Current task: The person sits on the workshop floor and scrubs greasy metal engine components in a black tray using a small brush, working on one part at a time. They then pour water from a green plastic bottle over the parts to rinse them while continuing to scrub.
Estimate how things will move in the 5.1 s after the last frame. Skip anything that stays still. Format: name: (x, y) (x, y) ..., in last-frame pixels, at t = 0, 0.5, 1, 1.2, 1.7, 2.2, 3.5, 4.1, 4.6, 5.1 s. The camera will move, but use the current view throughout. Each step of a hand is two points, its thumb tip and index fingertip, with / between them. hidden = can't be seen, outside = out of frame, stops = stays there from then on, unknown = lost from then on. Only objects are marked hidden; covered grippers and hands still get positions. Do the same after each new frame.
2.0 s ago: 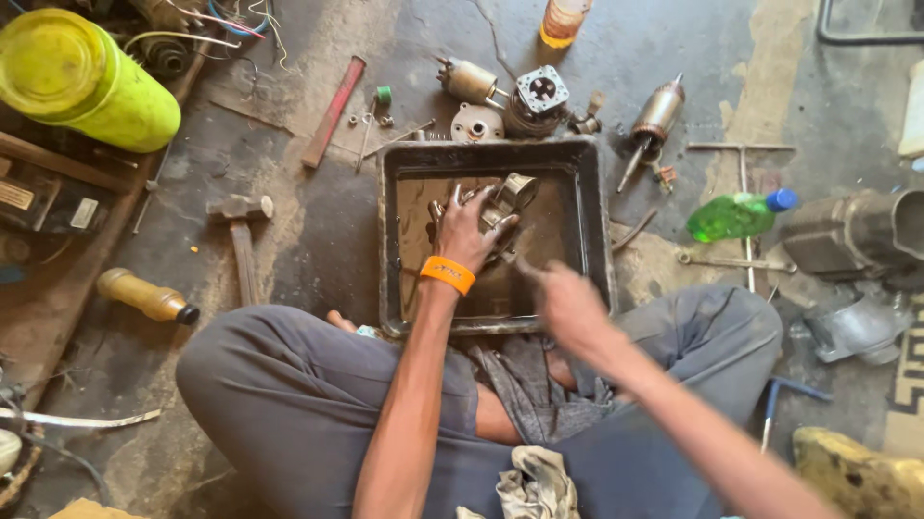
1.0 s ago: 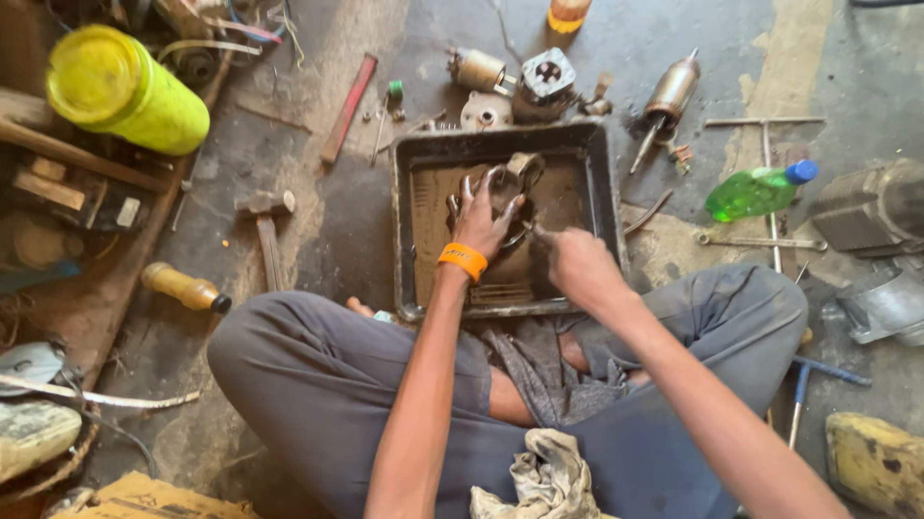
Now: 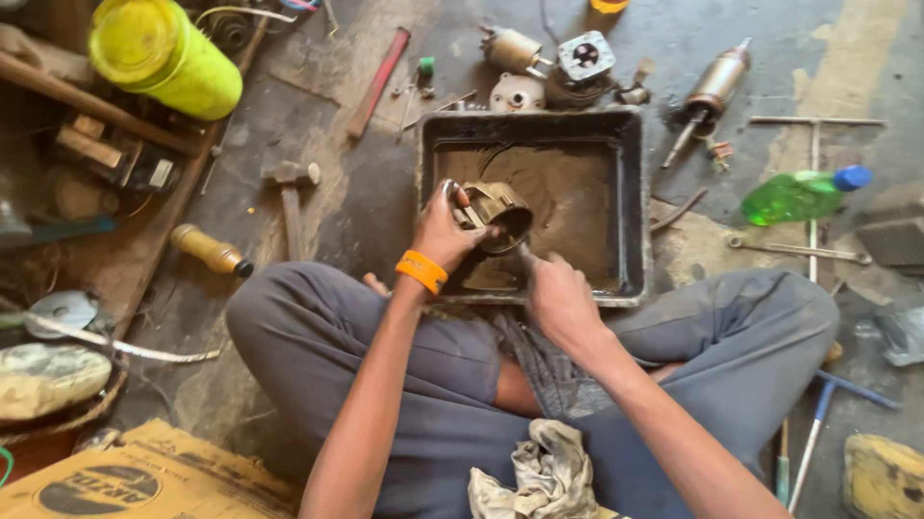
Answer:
round metal starter motor housing: (497, 216) (514, 208) (521, 197) (531, 186) (520, 191) (513, 193) (540, 189) (556, 197) stops
small white toothbrush: (525, 254) (527, 256) (561, 237) (557, 245) (520, 238) (542, 237) (545, 209) (576, 201) (578, 210) (565, 227)
left hand: (496, 220)/(459, 202) (515, 214)/(491, 207) (525, 209)/(496, 212) (531, 207)/(506, 197) (519, 195)/(495, 161) (509, 197)/(494, 163) (530, 172)/(519, 167) (557, 180)/(535, 165) stops
right hand: (535, 281)/(516, 245) (554, 282)/(535, 253) (578, 274)/(566, 251) (565, 260)/(551, 230) (536, 260)/(529, 238) (546, 257)/(536, 233) (557, 222)/(558, 220) (579, 229)/(573, 211) (596, 237)/(583, 218) (597, 243)/(583, 225)

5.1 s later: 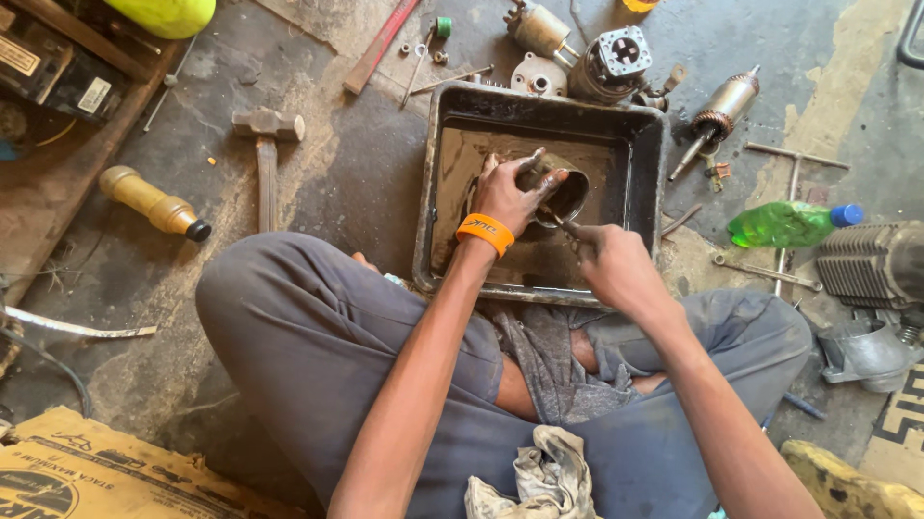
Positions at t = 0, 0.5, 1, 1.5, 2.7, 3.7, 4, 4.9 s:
round metal starter motor housing: (556, 192) (555, 192) (551, 190) (546, 190) (497, 166) (555, 173) (556, 171) (588, 188)
small white toothbrush: (566, 226) (574, 226) (554, 225) (585, 229) (631, 292) stops
green plastic bottle with blue cap: (790, 225) (790, 225) (790, 225) (790, 225) (790, 225) (847, 84) (833, 82) (763, 74)
left hand: (563, 176)/(538, 156) (561, 179)/(536, 159) (557, 178)/(534, 157) (555, 180)/(528, 155) (485, 154)/(470, 156) (505, 145)/(551, 142) (505, 148)/(551, 142) (551, 154)/(565, 141)
right hand: (591, 246)/(577, 225) (584, 239)/(573, 220) (571, 232)/(558, 214) (592, 236)/(580, 215) (819, 223)/(752, 225) (765, 101)/(847, 55) (766, 103)/(801, 73) (697, 97)/(749, 73)

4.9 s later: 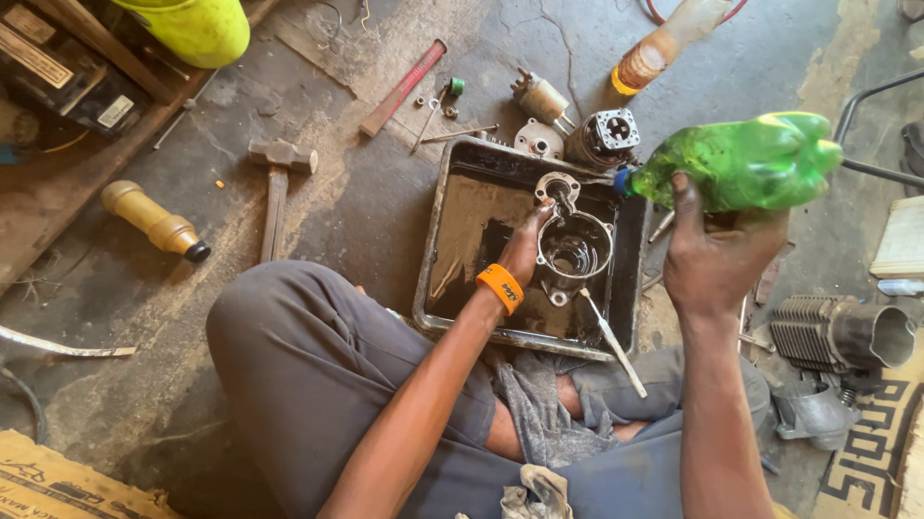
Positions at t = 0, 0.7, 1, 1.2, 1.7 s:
round metal starter motor housing: (572, 241) (578, 251) (577, 260) stops
green plastic bottle with blue cap: (736, 164) (735, 172) (730, 179) (742, 184) (732, 193)
left hand: (541, 207)/(553, 196) (556, 210)/(562, 221) (557, 208)/(557, 231) (560, 206)/(559, 231) (557, 215)/(527, 219)
right hand: (681, 176)/(725, 162) (685, 189)/(725, 167) (681, 192)/(722, 177) (690, 194)/(736, 174) (680, 195)/(726, 184)

